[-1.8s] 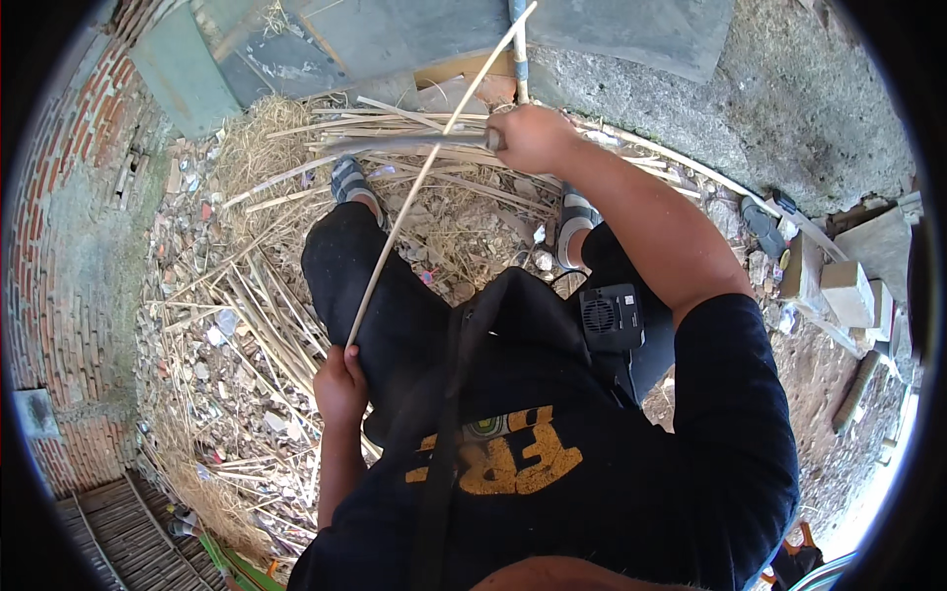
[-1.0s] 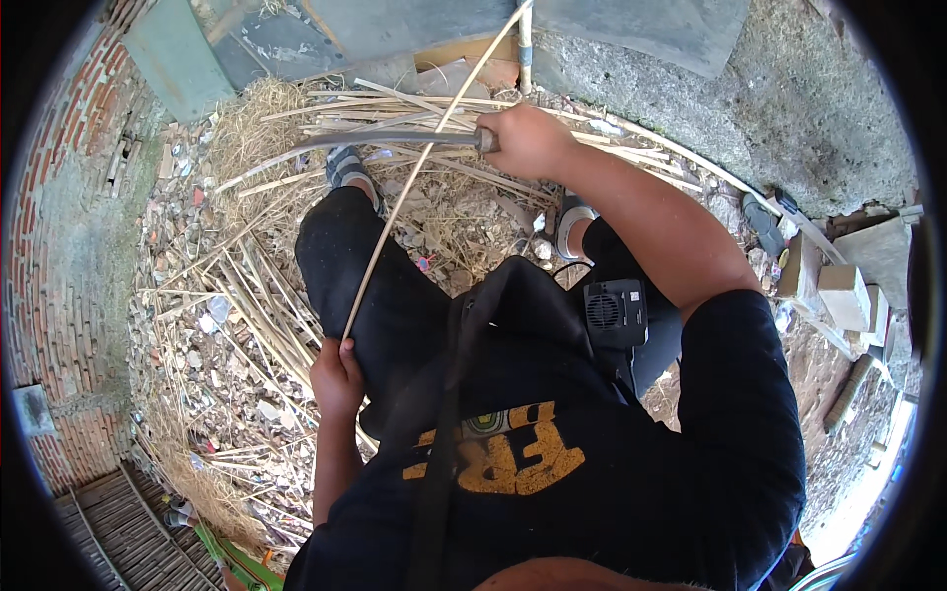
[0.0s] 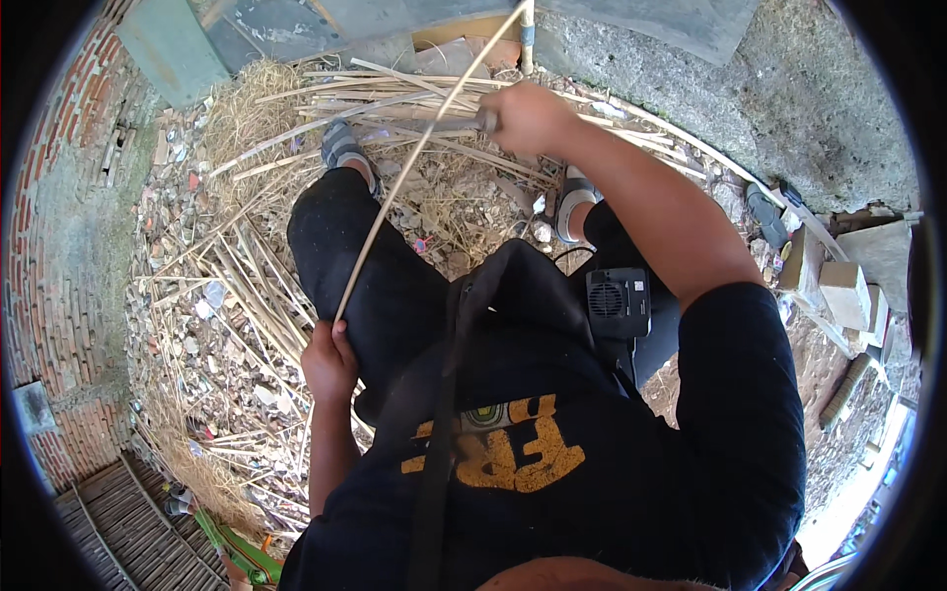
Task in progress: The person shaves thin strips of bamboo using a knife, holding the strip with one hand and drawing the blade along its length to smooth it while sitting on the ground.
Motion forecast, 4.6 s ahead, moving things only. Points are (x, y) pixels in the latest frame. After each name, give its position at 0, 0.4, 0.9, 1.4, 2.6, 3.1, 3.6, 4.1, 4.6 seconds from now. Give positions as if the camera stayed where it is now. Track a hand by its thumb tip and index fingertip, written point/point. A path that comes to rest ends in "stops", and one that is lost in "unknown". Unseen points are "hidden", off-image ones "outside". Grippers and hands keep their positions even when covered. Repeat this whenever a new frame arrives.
long knife with wooden handle: (414, 126) (398, 162) (410, 98) (406, 105) (449, 49) (471, 75) (458, 89) (457, 72) (466, 75)
thin bamboo strip: (388, 204) (400, 209) (384, 199) (384, 195) (379, 241) (383, 274) (373, 274) (444, 201) (426, 217)
left hand: (339, 322)/(336, 336) (338, 322)/(334, 338) (335, 315)/(335, 334) (336, 319)/(333, 335) (339, 328)/(327, 336) (349, 319)/(341, 335) (334, 315)/(320, 324) outside/(563, 529) unknown
right hand: (501, 134)/(492, 126) (495, 149)/(493, 135) (498, 123)/(500, 109) (500, 121)/(494, 115) (511, 122)/(510, 109) (535, 128)/(522, 113) (527, 138)/(522, 126) (526, 127)/(523, 116) (523, 131)/(522, 119)

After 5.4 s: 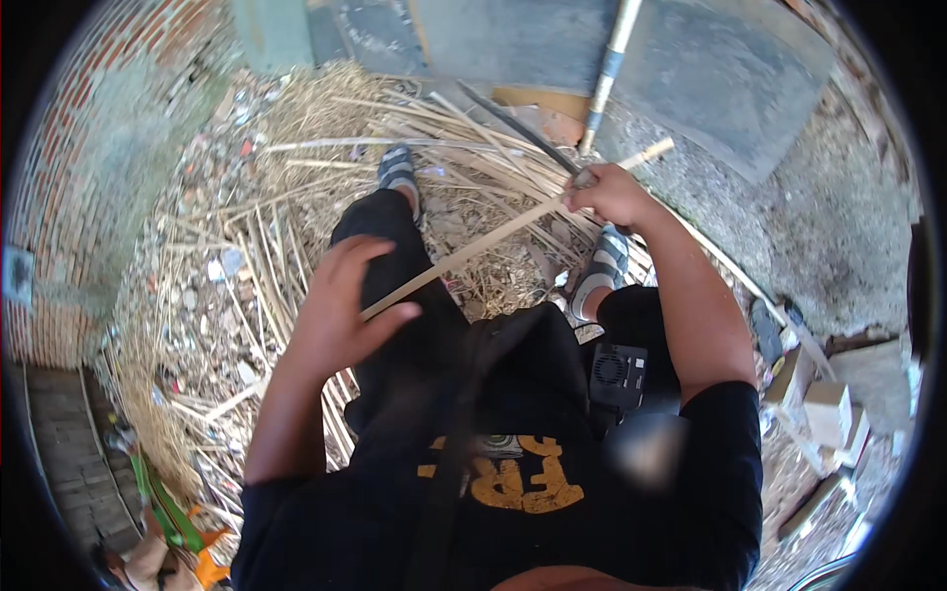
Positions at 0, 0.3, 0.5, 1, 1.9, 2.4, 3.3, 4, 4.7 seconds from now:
long knife with wooden handle: (530, 136) (499, 113) (491, 128) (454, 183) (453, 212) (474, 165) (467, 153) (462, 169) (435, 209)
thin bamboo strip: (447, 264) (452, 244) (444, 235) (427, 237) (435, 255) (436, 250) (432, 231) (425, 237) (423, 258)
left hand: (402, 302)/(382, 244) (341, 352)/(329, 348) (342, 355)/(336, 368) (349, 363)/(344, 384) (356, 363)/(348, 380) (355, 353)/(345, 373) (349, 343)/(347, 365) (349, 354)/(343, 369) (346, 361)/(338, 376)
right hand: (569, 203)/(572, 193) (541, 185)/(549, 173) (546, 176)/(552, 151) (530, 218)/(538, 193) (549, 211)/(545, 197) (545, 210)/(542, 194) (543, 197)/(545, 183) (539, 198)/(536, 185) (535, 210)/(525, 204)

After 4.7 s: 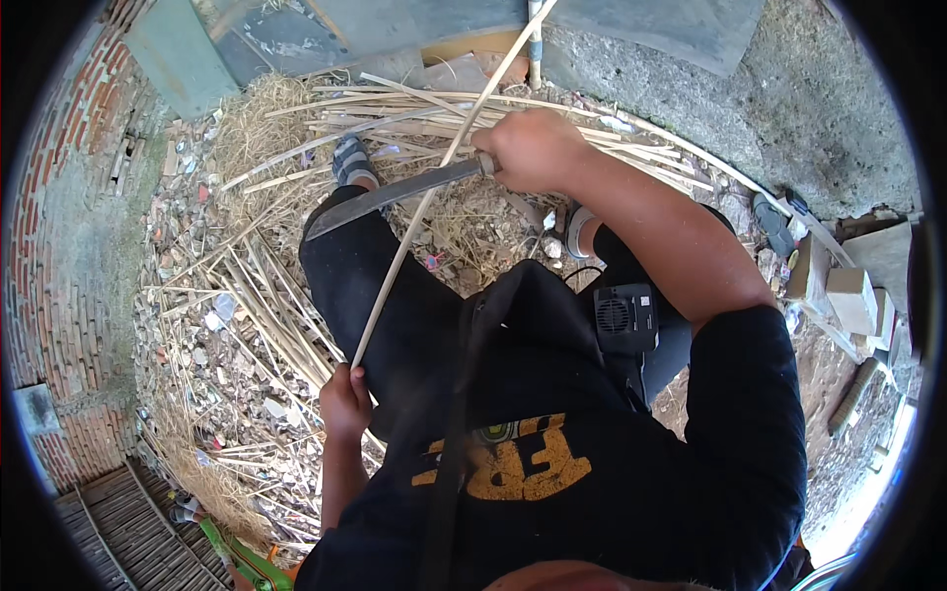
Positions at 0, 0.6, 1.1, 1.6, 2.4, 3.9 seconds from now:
long knife with wooden handle: (402, 188) (434, 135) (456, 102) (424, 126) (440, 90) (403, 164)
right hand: (509, 161)/(496, 157) (528, 146)/(525, 133) (545, 128)/(538, 113) (516, 151)/(512, 135) (524, 132)/(521, 116) (504, 170)/(500, 152)

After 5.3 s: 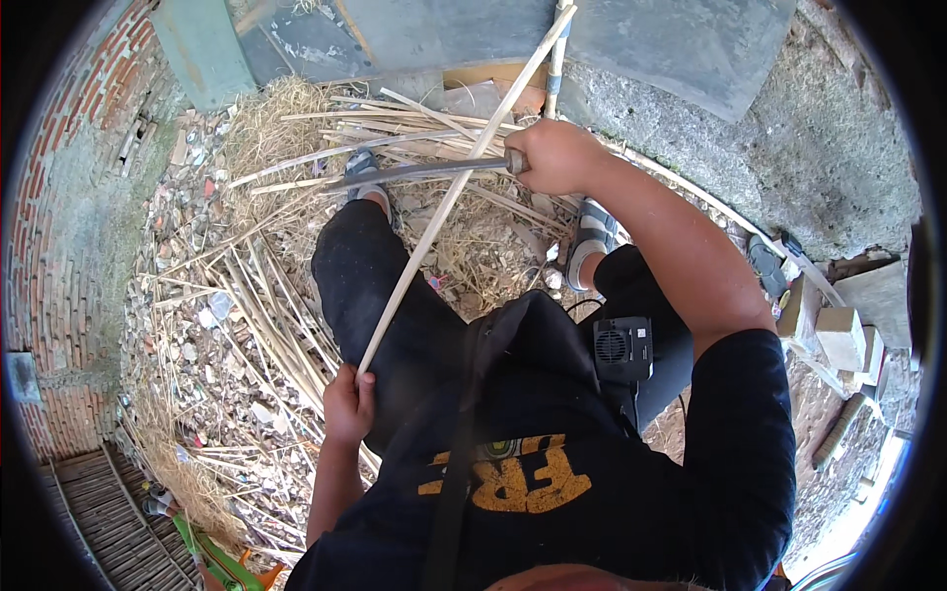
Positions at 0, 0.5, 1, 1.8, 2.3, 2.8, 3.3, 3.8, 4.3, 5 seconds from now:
long knife with wooden handle: (429, 168) (443, 134) (428, 157) (416, 189) (420, 219) (424, 223) (412, 235) (428, 159) (407, 215) (435, 203)
thin bamboo strip: (423, 247) (421, 254) (418, 243) (414, 236) (413, 262) (424, 265) (404, 263) (404, 261) (407, 260) (412, 252)
left hand: (366, 371)/(362, 383) (365, 368)/(359, 385) (363, 368)/(358, 385) (363, 362)/(357, 379) (357, 387)/(354, 403) (359, 385)/(329, 355) (372, 374)/(328, 343) (374, 365)/(330, 334) (372, 367)/(330, 336) (361, 364)/(356, 388)
right hand: (531, 180)/(525, 167) (525, 173)/(523, 159) (515, 185)/(511, 171) (519, 194)/(516, 182) (524, 206)/(516, 187) (524, 209)/(507, 194) (510, 214)/(500, 199) (516, 187)/(513, 172) (502, 216)/(497, 199) (528, 189)/(531, 165)

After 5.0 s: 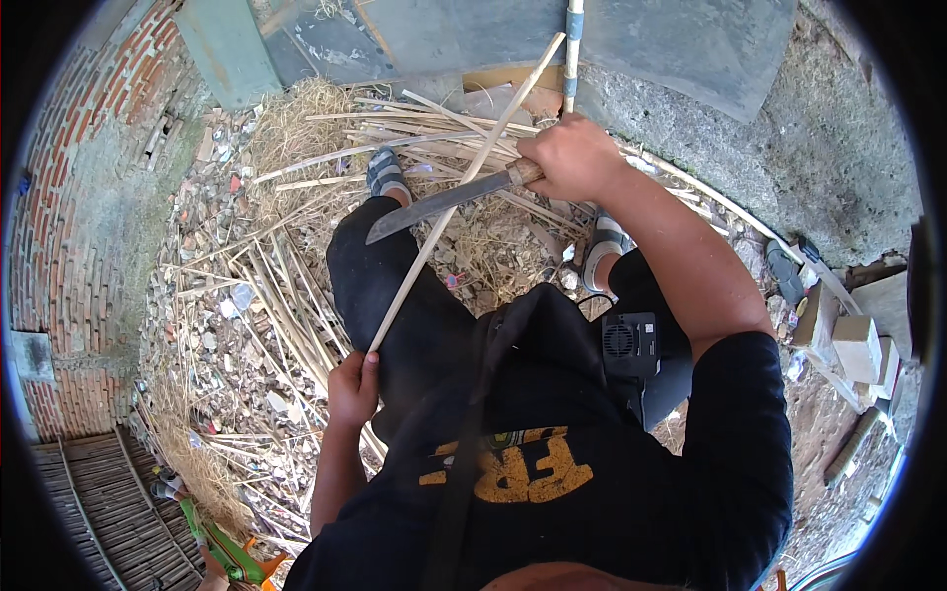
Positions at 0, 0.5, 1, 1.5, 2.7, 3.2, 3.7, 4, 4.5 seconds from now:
long knife with wooden handle: (450, 198) (445, 164) (432, 198) (444, 145) (454, 145) (472, 118) (441, 161) (452, 146) (453, 138)
thin bamboo strip: (428, 247) (407, 242) (415, 242) (413, 244) (426, 246) (425, 243) (415, 242) (424, 237) (424, 242)
right hand: (539, 185)/(542, 162) (536, 175)/(540, 156) (526, 188)/(525, 170) (526, 171)/(525, 158) (539, 169)/(538, 156) (549, 149)/(549, 136) (524, 180)/(523, 166) (536, 171)/(536, 158) (542, 162)/(540, 151)

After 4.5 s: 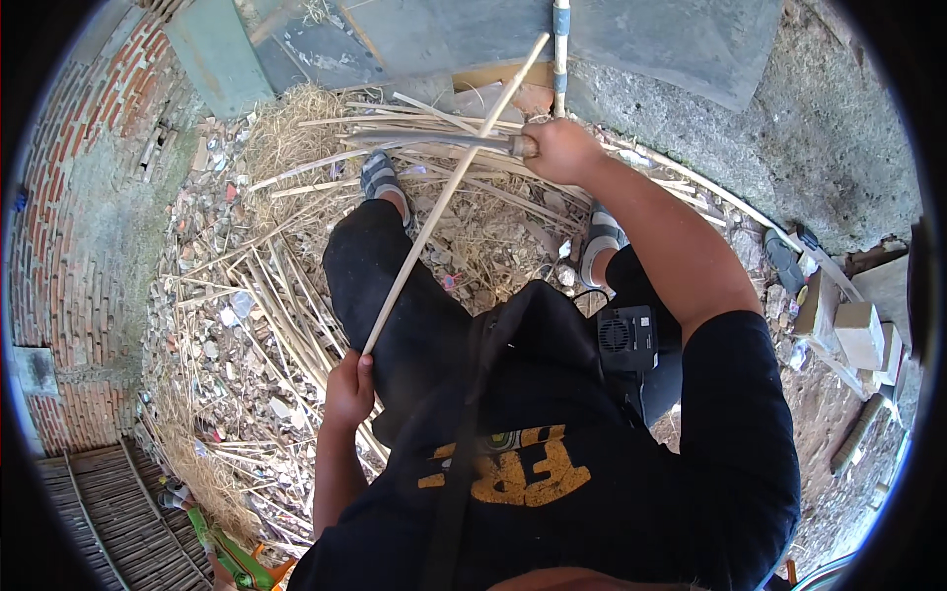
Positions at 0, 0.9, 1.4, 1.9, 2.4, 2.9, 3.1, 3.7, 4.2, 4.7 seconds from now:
long knife with wooden handle: (444, 139) (425, 180) (422, 197) (443, 141) (456, 117) (456, 118) (425, 199) (479, 106) (503, 73) (494, 87)
right hand: (534, 159)/(532, 148) (517, 186)/(511, 172) (517, 179)/(515, 165) (527, 163)/(528, 153) (540, 142)/(534, 130) (540, 150)/(537, 138) (522, 181)/(517, 172) (546, 144)/(549, 132) (560, 126)/(566, 113) (548, 131)/(565, 115)

